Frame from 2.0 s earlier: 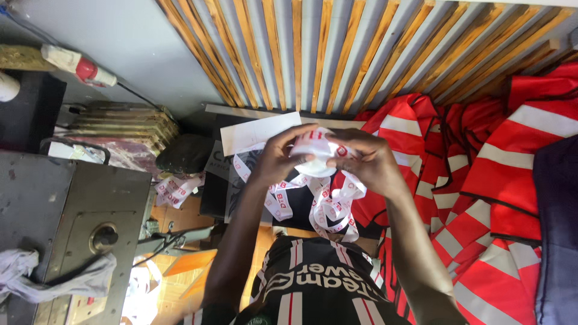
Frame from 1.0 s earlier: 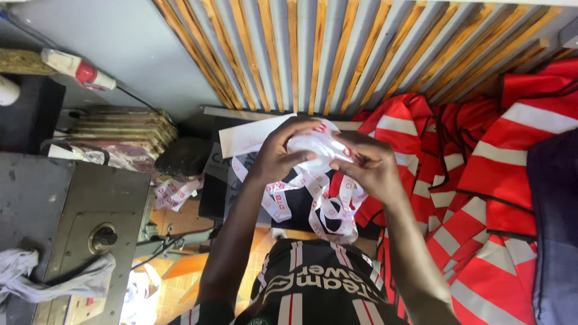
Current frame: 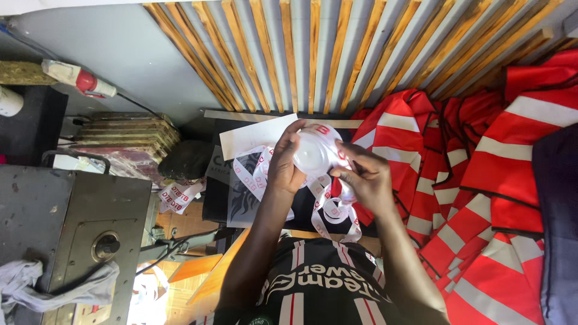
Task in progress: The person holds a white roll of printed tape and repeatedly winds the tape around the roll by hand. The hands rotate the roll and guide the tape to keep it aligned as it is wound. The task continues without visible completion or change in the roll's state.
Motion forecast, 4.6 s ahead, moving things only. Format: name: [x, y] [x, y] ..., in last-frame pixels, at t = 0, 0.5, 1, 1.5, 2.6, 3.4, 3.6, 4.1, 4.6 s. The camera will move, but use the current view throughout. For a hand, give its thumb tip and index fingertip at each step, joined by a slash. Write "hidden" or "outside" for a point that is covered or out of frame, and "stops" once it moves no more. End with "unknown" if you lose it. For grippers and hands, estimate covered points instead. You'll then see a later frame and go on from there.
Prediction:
white roll of tape with red DTB print: [315, 150] [312, 142] [297, 139] [309, 157] [308, 158] [303, 168] [300, 162] [305, 154] [308, 165]
left hand: [295, 137]/[302, 121] [283, 134]/[295, 128] [293, 138]/[288, 113] [316, 166]/[320, 144] [311, 162]/[306, 131] [303, 172]/[305, 147] [293, 161]/[293, 137] [287, 150]/[296, 142] [297, 153]/[301, 136]
right hand: [327, 174]/[334, 148] [320, 162]/[330, 141] [314, 171]/[320, 147] [329, 170]/[324, 151] [328, 179]/[331, 150] [324, 174]/[321, 158] [325, 177]/[323, 159] [313, 171]/[318, 155] [320, 175]/[318, 149]

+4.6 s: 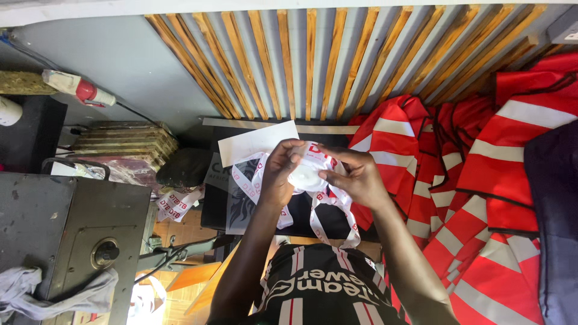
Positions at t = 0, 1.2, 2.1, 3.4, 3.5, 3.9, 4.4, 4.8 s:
white roll of tape with red DTB print: [309, 167] [306, 153] [317, 157] [309, 143] [317, 143] [297, 134] [317, 151] [297, 133]
left hand: [298, 156]/[301, 139] [310, 163]/[310, 137] [323, 167]/[327, 143] [287, 144]/[301, 132] [302, 150]/[297, 136] [294, 139]/[285, 107] [321, 169]/[310, 122] [288, 129]/[290, 110]
right hand: [320, 177]/[319, 151] [337, 165]/[337, 144] [327, 170]/[327, 150] [317, 158]/[327, 140] [328, 156]/[335, 137] [323, 166]/[328, 146] [331, 164]/[331, 144] [328, 165]/[328, 147]

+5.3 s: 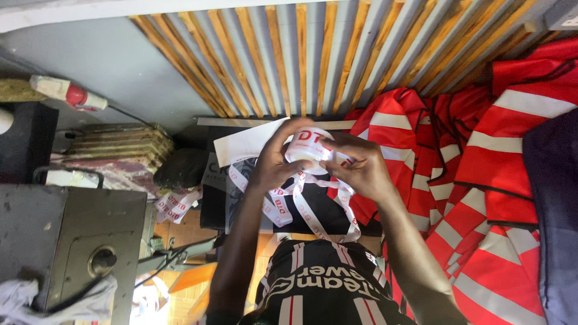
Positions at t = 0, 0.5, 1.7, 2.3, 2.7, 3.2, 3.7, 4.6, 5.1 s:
white roll of tape with red DTB print: [309, 151] [293, 132] [313, 143] [281, 150] [277, 141] [260, 144] [267, 166] [293, 163] [297, 165]
left hand: [312, 168]/[307, 121] [284, 132]/[277, 109] [307, 157]/[292, 123] [291, 158]/[287, 127] [273, 136]/[275, 120] [250, 137]/[252, 124] [264, 165]/[266, 149] [295, 168]/[295, 144] [304, 176]/[301, 143]
right hand: [320, 167]/[321, 143] [311, 165]/[316, 149] [326, 160]/[332, 138] [346, 151]/[340, 142] [333, 159]/[329, 142] [331, 165]/[326, 146] [310, 167]/[305, 158] [310, 174]/[308, 153] [314, 181]/[309, 155]

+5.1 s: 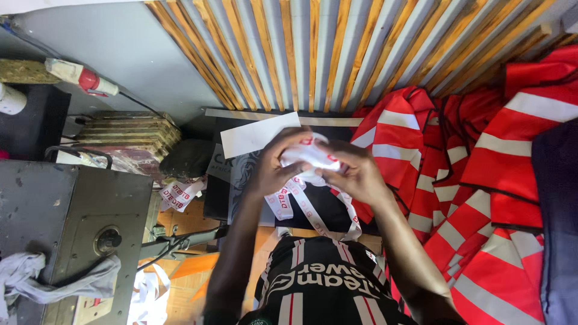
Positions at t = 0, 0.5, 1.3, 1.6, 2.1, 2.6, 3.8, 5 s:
white roll of tape with red DTB print: [305, 156] [301, 149] [304, 154] [299, 148] [296, 146] [298, 150] [295, 153] [299, 161]
left hand: [311, 167]/[310, 135] [287, 147]/[287, 131] [312, 164]/[313, 141] [290, 144]/[287, 125] [286, 142]/[282, 125] [297, 148]/[296, 124] [272, 141]/[279, 131] [307, 168]/[305, 138]
right hand: [321, 173]/[318, 147] [310, 165]/[315, 139] [321, 171]/[321, 152] [311, 166]/[316, 140] [308, 174]/[315, 143] [319, 173]/[321, 148] [313, 166]/[316, 150] [314, 174]/[310, 156]

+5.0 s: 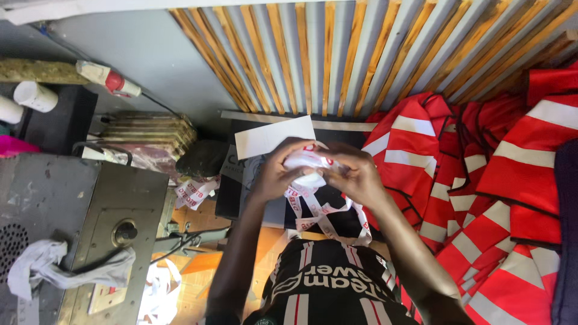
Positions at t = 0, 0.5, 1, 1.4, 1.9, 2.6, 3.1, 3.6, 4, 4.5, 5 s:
white roll of tape with red DTB print: [307, 165] [291, 154] [304, 160] [310, 166] [303, 165] [294, 154] [305, 171] [295, 155] [319, 164] [319, 155] [315, 163]
left hand: [315, 172]/[314, 142] [286, 154]/[277, 133] [307, 164]/[301, 137] [309, 175]/[294, 140] [298, 167]/[291, 147] [281, 156]/[274, 142] [312, 180]/[311, 150] [291, 155]/[279, 133] [319, 169]/[316, 142] [315, 156]/[303, 138] [320, 165]/[321, 139]
right hand: [323, 178]/[318, 160] [304, 177]/[312, 153] [320, 179]/[321, 156] [325, 182]/[325, 160] [318, 184]/[319, 159] [322, 172]/[317, 156] [317, 176]/[314, 155] [307, 184]/[316, 157] [334, 174]/[335, 149] [328, 177]/[335, 150] [345, 171]/[342, 142]

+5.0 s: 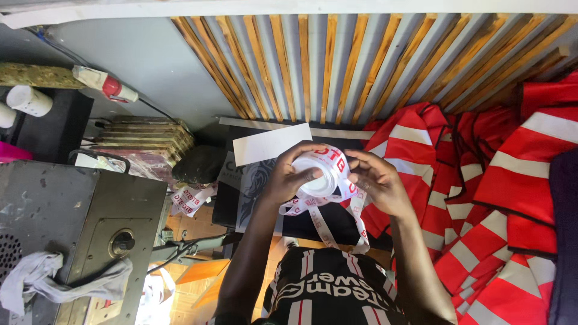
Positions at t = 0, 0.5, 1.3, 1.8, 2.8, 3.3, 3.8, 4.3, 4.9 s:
white roll of tape with red DTB print: [319, 172] [313, 147] [326, 163] [310, 147] [318, 150] [304, 152] [315, 161] [320, 163] [309, 151]
left hand: [325, 175]/[325, 149] [316, 142]/[306, 120] [330, 166]/[329, 138] [303, 144]/[296, 125] [318, 158]/[289, 126] [297, 150]/[294, 125] [312, 156]/[308, 133] [318, 170]/[311, 138] [300, 149]/[297, 139]
right hand: [348, 180]/[346, 151] [338, 167]/[338, 150] [338, 172]/[340, 144] [339, 162]/[342, 141] [326, 159]/[332, 140] [321, 175]/[327, 150] [332, 170]/[335, 147] [334, 166]/[336, 146] [314, 176]/[326, 152]

